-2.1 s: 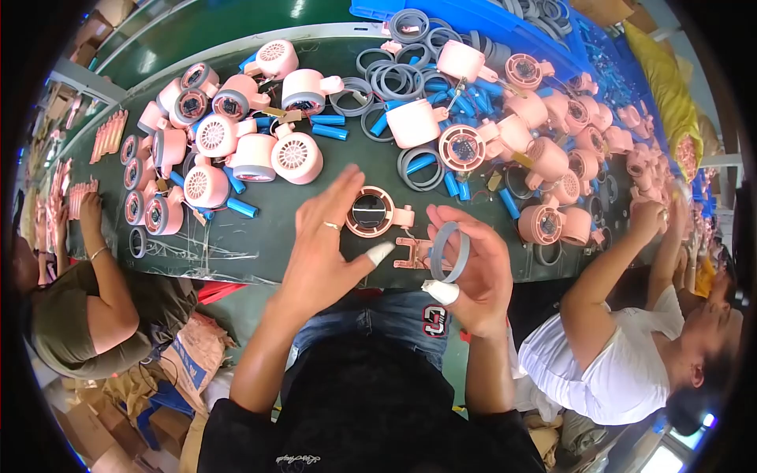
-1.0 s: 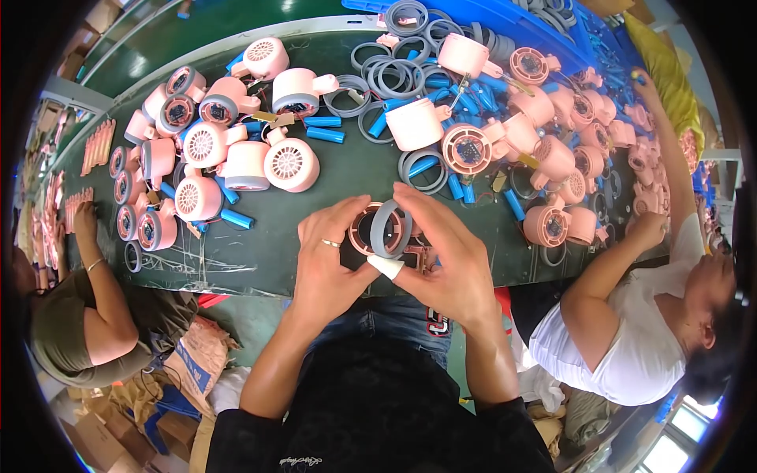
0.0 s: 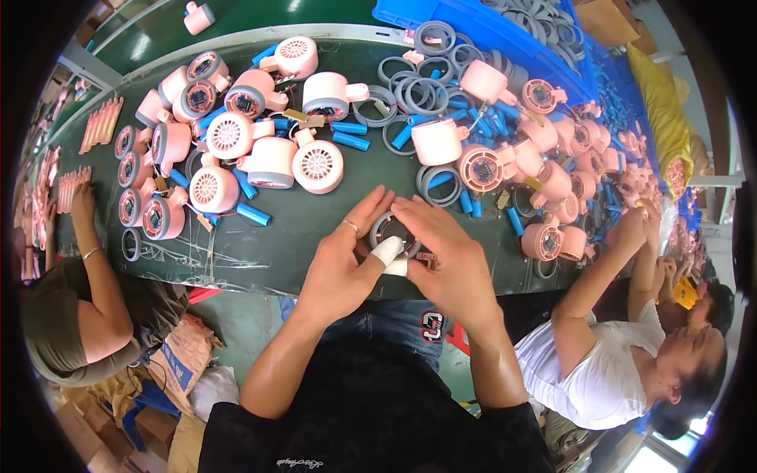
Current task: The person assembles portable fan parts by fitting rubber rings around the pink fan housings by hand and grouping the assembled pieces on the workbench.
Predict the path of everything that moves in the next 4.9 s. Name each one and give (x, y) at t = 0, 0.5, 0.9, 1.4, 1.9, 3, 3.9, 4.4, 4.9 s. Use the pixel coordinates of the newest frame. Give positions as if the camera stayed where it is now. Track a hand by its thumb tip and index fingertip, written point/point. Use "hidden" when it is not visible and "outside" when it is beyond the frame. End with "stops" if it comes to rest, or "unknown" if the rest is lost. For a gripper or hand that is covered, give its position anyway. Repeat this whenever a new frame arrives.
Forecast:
pink fan housing with handle: (394, 238) (393, 239) (396, 240) (395, 238) (398, 234) (198, 188) (146, 29) (161, 17) (161, 17)
gray rubber ring: (394, 236) (392, 240) (395, 242) (395, 240) (396, 227) (180, 165) (150, 29) hidden hidden
left hand: (381, 256)/(378, 190) (389, 255)/(382, 196) (387, 245)/(385, 200) (379, 238)/(382, 194) (394, 241)/(391, 194) (197, 186)/(171, 128) (147, 59)/(148, 40) outside (439, 253)/(448, 238)
right hand: (412, 258)/(401, 205) (413, 237)/(406, 215) (412, 236)/(406, 218) (408, 239)/(403, 221) (416, 232)/(408, 212) (446, 231)/(415, 225) (414, 252)/(404, 243) (408, 262)/(399, 247) (446, 286)/(501, 222)

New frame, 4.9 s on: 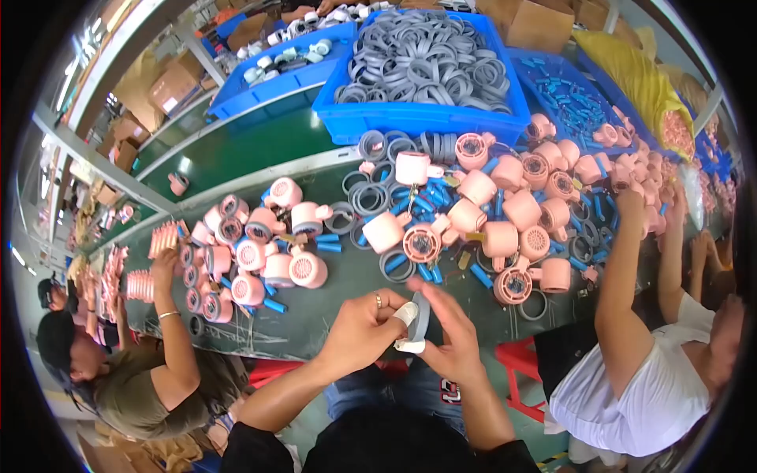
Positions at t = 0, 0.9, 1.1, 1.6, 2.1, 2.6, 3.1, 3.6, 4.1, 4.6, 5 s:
pink fan housing with wired battery: (384, 232) (385, 230) (356, 221) (383, 318) (384, 315) (381, 317) (381, 318) (385, 317) (388, 318) (389, 320) (389, 310)
gray rubber ring: (418, 319) (450, 301) (457, 303) (478, 310) (389, 315) (386, 318) (385, 320) (384, 317) (390, 318) (391, 320) (390, 310)
left hand: (400, 320)/(409, 307) (394, 246)/(388, 229) (373, 245)/(361, 215) (396, 338)/(383, 293) (394, 340)/(370, 281) (390, 343)/(364, 279) (392, 343)/(361, 279) (386, 343)/(361, 278) (376, 321)/(367, 278) (376, 320)/(365, 276) (386, 321)/(377, 280)
right hand: (405, 344)/(429, 285) (442, 319)/(459, 273) (451, 321)/(467, 275) (458, 334)/(480, 278) (398, 338)/(391, 292) (389, 342)/(387, 292) (387, 344)/(386, 295) (397, 334)/(385, 296) (405, 319)/(405, 294) (407, 316)/(404, 303) (409, 299)/(413, 293)

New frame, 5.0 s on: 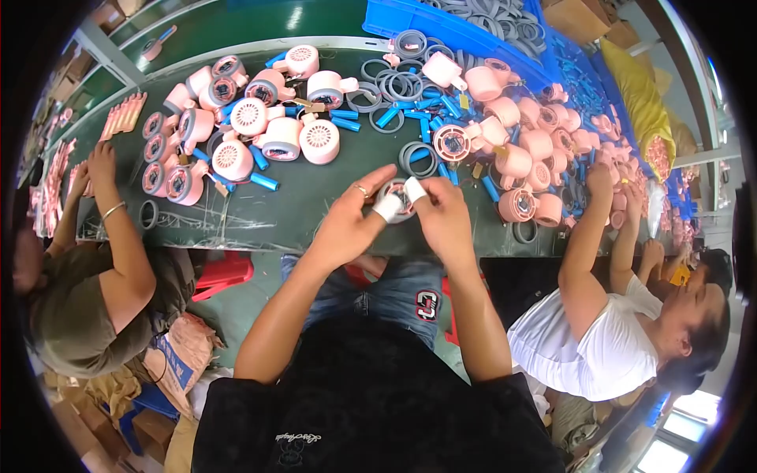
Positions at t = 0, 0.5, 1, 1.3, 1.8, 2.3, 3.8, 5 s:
pink fan housing with wired battery: (396, 201) (383, 197) (278, 145) (141, 82) hidden hidden hidden hidden
gray rubber ring: (396, 201) (380, 179) (264, 133) (131, 81) hidden hidden hidden hidden
pink fan housing: (441, 70) (441, 70) (441, 70) (441, 70) (441, 70) (446, 72) (375, 209) (378, 202)
left hand: (395, 211)/(391, 166) (376, 215)/(386, 157) (270, 168)/(269, 105) (155, 79)/(138, 64) (141, 112)/(136, 110) (437, 59)/(451, 42) (391, 236)/(387, 207) (406, 240)/(428, 220)
right hand: (417, 194)/(419, 189) (467, 191)/(407, 173) (420, 200)/(358, 193) (406, 211)/(387, 205) (390, 229)/(376, 220) (396, 237)/(385, 224) (468, 209)/(493, 180) (454, 215)/(448, 189)

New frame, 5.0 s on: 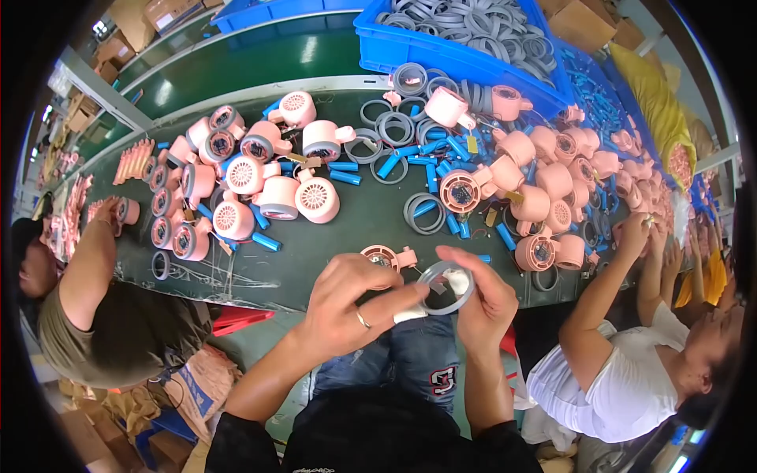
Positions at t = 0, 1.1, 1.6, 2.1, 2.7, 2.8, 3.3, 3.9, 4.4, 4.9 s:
gray rubber ring: (445, 287) (428, 298) (420, 269) (387, 259) (393, 260) (388, 258) (391, 256) (391, 256) (388, 254) (386, 252)
left hand: (405, 307)/(424, 292) (404, 319)/(413, 308) (387, 294)/(372, 241) (383, 284)/(374, 230) (387, 285)/(377, 234) (389, 284)/(378, 233) (368, 275)/(360, 219) (377, 264)/(381, 227) (375, 252)/(373, 215) (376, 242)/(372, 212)
right hand: (459, 274)/(450, 250) (425, 344)/(439, 289) (413, 295)/(422, 234) (392, 288)/(393, 229) (389, 288)/(394, 229) (389, 286)/(393, 229) (405, 276)/(384, 228) (408, 256)/(403, 225) (406, 245)/(401, 228) (403, 241)/(395, 231)

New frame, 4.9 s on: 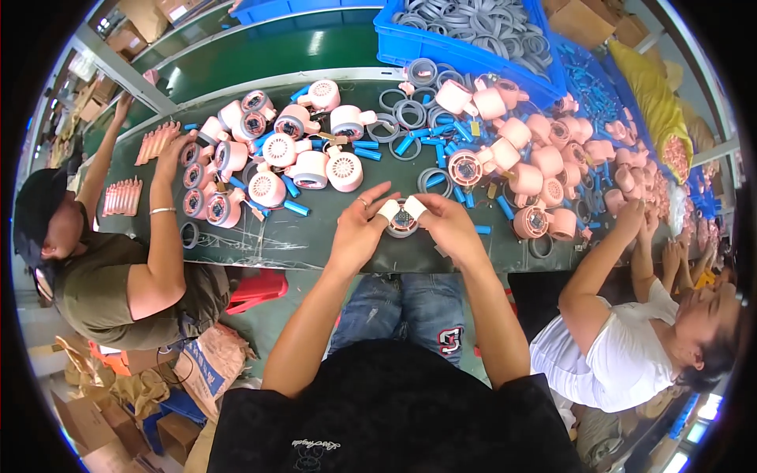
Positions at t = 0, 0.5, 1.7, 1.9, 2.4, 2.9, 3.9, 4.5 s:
pink fan housing: (401, 219) (415, 205) (439, 183) (450, 195) (435, 196) (252, 90) hidden hidden
gray rubber ring: (401, 219) (415, 202) (454, 183) (470, 193) (449, 199) (248, 75) hidden hidden
left hand: (393, 209)/(388, 184) (406, 199)/(410, 178) (436, 153)/(433, 164) (447, 171)/(441, 172) (422, 167)/(430, 178) (265, 104)/(247, 61) (309, 58)/(319, 40) (433, 97)/(443, 72)
right hand: (416, 208)/(408, 201) (428, 200)/(415, 193) (469, 192)/(479, 157) (455, 198)/(470, 170) (478, 189)/(459, 179) (447, 215)/(421, 195) (411, 236)/(400, 215) (405, 230)/(397, 213)

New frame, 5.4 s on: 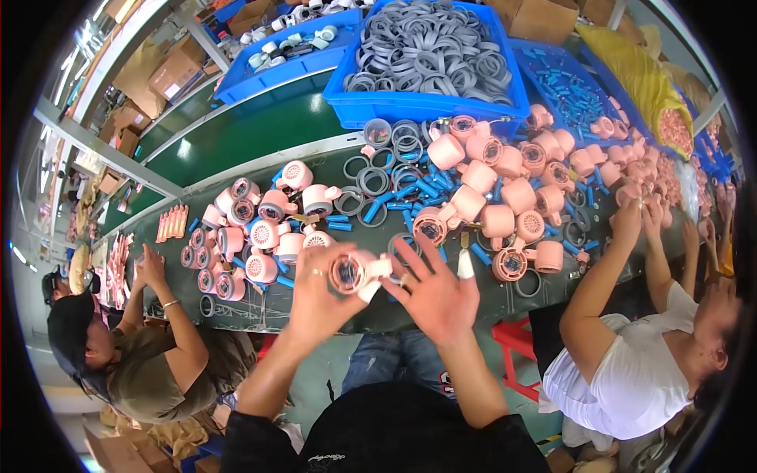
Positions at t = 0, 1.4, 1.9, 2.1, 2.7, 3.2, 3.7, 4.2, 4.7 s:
pink fan housing: (349, 272) (364, 289) (364, 289) (364, 289) (364, 289) (364, 289) (380, 289) (383, 290) (386, 289)
gray rubber ring: hidden (377, 165) (415, 304) (413, 314) (410, 320) (406, 315) (390, 289) (389, 292) (384, 289)
left hand: (370, 286)/(351, 249) (365, 167)/(366, 156) (401, 323)/(405, 314) (400, 329)/(406, 321) (397, 335)/(397, 330) (398, 332)/(395, 328) (388, 308)/(377, 270) (394, 310)/(373, 267) (397, 307)/(371, 262)
right hand: (470, 256)/(423, 233) (467, 276)/(466, 255) (421, 300)/(418, 264) (424, 336)/(417, 273) (411, 354)/(413, 313) (404, 349)/(405, 306) (389, 311)/(390, 262) (390, 315)/(389, 268) (399, 307)/(385, 269)

